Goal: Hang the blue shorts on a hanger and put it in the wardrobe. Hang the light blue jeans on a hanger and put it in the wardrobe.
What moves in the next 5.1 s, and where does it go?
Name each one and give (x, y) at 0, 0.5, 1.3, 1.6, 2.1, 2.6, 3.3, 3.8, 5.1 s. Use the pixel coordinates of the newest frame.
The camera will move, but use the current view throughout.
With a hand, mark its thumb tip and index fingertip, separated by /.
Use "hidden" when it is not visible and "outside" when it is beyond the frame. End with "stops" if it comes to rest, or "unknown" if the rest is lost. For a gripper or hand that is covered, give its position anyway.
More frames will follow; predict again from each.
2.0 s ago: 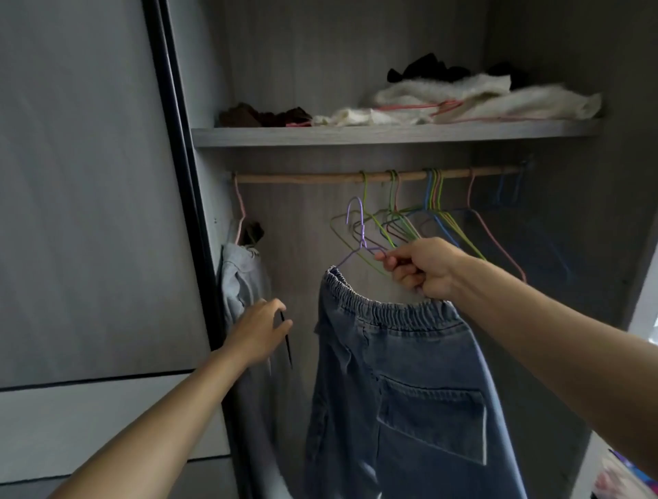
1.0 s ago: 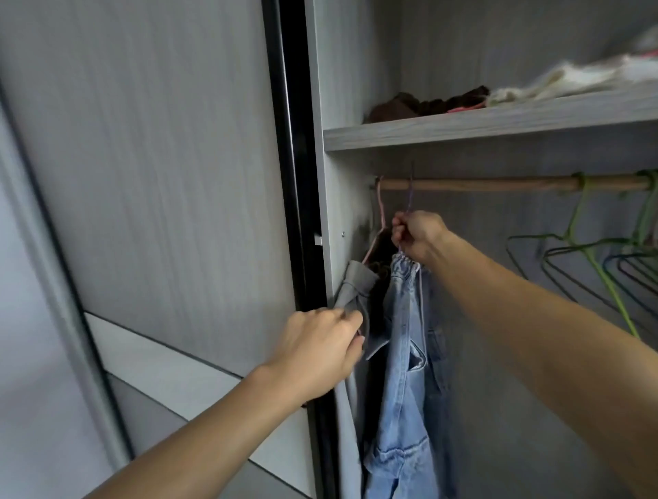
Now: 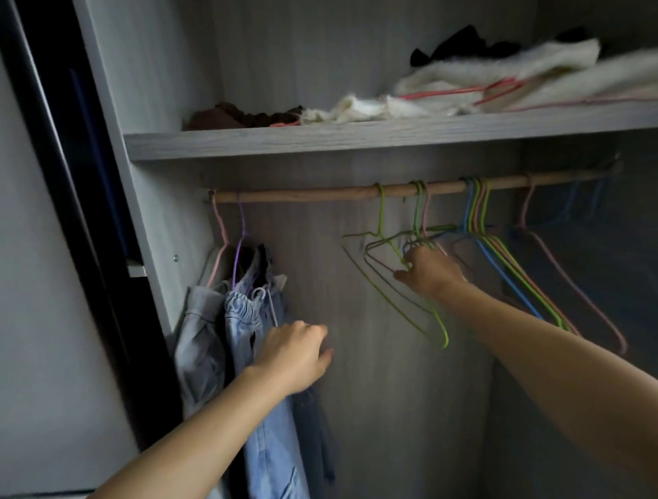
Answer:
lime yellow-green hanger: (389, 259) (400, 293) hidden hidden hidden hidden hidden hidden hidden
left hand: (334, 344)/(319, 339) (329, 373)/(312, 367) unknown
right hand: (394, 272)/(410, 271) (422, 275)/(418, 269) unknown

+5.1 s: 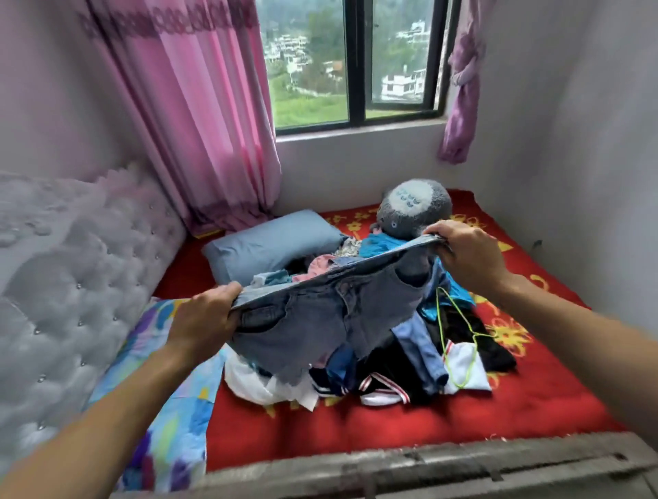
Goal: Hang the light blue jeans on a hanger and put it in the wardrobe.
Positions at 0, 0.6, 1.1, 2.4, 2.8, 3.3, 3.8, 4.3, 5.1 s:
lime yellow-green hanger: (458, 337) (458, 337) (458, 337) (458, 337) (458, 337) (458, 337) (458, 331) (456, 340) (338, 295)
light blue ripped jeans: (329, 314) (338, 314) (388, 346) (393, 330) (370, 330) (330, 354) (346, 352) (349, 334) (333, 328)
left hand: (247, 306)/(240, 303) (110, 178)/(136, 149) (293, 312)/(282, 315) (413, 302)/(419, 304) (365, 299)/(370, 297) (298, 333)/(306, 326) (352, 322)/(347, 313) (373, 332)/(356, 317) (284, 295)/(286, 295)
right hand: (432, 245)/(425, 235) (528, 45)/(506, 26) (449, 272)/(461, 275) (426, 354)/(436, 367) (416, 397)/(423, 397) (315, 418)/(316, 407) (443, 349)/(447, 348) (467, 313)/(464, 325) (334, 292)/(334, 291)

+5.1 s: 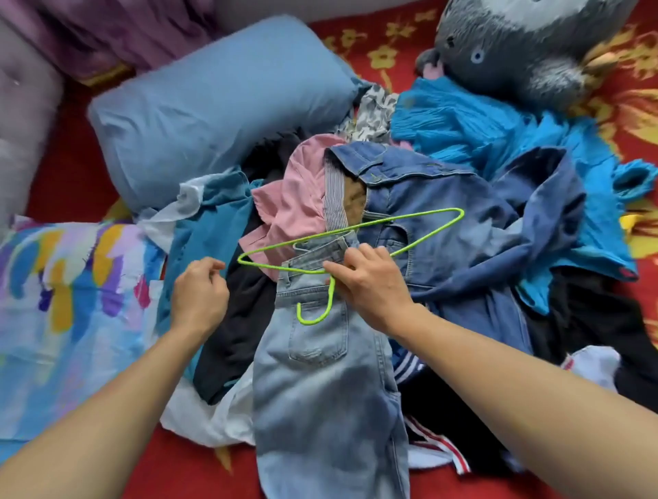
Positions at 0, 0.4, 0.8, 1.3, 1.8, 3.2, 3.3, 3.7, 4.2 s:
lime yellow-green hanger: (344, 245) (349, 287) (346, 280) (320, 344) (302, 438) hidden hidden hidden hidden
light blue ripped jeans: (327, 381) (321, 383) (321, 381) (303, 368) (315, 353) hidden hidden hidden hidden
left hand: (213, 275)/(221, 269) (318, 275)/(320, 248) (317, 275)/(302, 261) (278, 245)/(284, 242) (282, 239)/(281, 226) unknown
right hand: (333, 275)/(331, 267) (339, 320)/(334, 305) (338, 311)/(330, 297) (314, 366)/(309, 352) (293, 459)/(294, 450) unknown

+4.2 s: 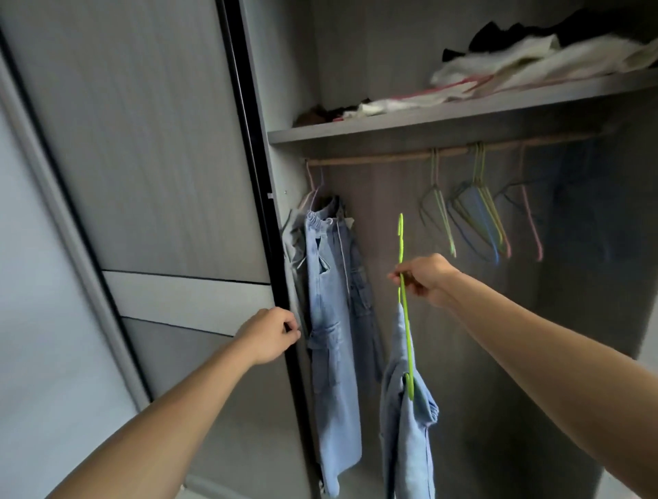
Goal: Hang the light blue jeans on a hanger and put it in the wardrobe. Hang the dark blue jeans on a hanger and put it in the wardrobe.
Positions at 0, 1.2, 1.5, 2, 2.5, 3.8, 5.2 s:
lime yellow-green hanger: (405, 303) (341, 201) (341, 201) (341, 201) (341, 201) hidden hidden
light blue ripped jeans: (406, 422) (362, 303) (362, 303) (362, 303) (362, 303) hidden hidden
light green hanger: (440, 208) (440, 208) (439, 209) (440, 211) (415, 224) hidden hidden
left hand: (299, 333)/(297, 335) (321, 197)/(322, 193) (372, 194)/(370, 196) (377, 231)/(372, 232) (360, 227)/(357, 228) unknown
right hand: (397, 270)/(396, 268) (348, 187)/(353, 195) (404, 178)/(415, 171) (436, 193)/(436, 184) (406, 201)/(413, 199) unknown

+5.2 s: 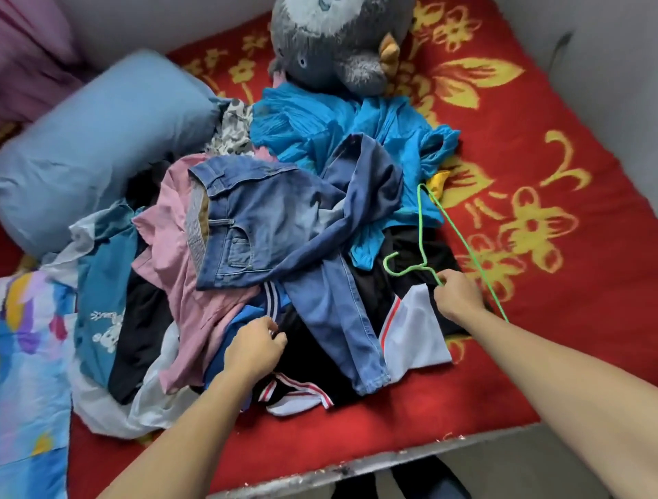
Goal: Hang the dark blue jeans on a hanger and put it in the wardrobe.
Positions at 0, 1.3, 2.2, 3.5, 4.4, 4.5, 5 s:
dark blue jeans: (288, 226) (253, 305) (147, 344) hidden (246, 338) (263, 330) (297, 311)
left hand: (281, 334)/(278, 332) (163, 390)/(168, 372) (39, 380)/(33, 379) unknown
right hand: (443, 293)/(436, 291) (210, 304)/(216, 304) (109, 242)/(114, 218) unknown

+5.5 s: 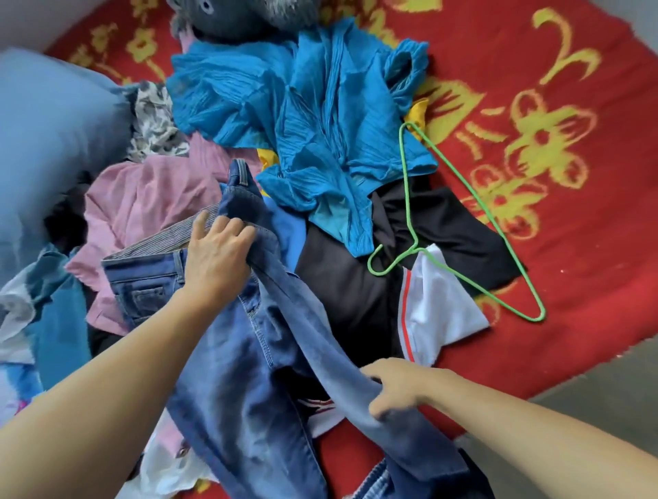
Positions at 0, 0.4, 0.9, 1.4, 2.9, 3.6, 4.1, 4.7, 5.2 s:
light green hanger: (454, 231) (454, 231) (454, 231) (454, 231) (150, 211) (164, 295) (229, 431) outside hidden
dark blue jeans: (262, 345) (242, 396) (212, 443) (221, 424) (177, 386) (148, 380) (153, 402) outside hidden
left hand: (230, 259)/(242, 244) (201, 276)/(207, 270) (146, 389)/(156, 365) (171, 453)/(178, 435) (75, 324)/(79, 313) (96, 284)/(80, 267) (35, 301)/(10, 292) outside unknown
right hand: (377, 416)/(376, 398) (445, 417)/(470, 422) outside (332, 451)/(337, 420) (136, 257)/(141, 256) (164, 327)/(144, 317) outside/(202, 492) outside unknown

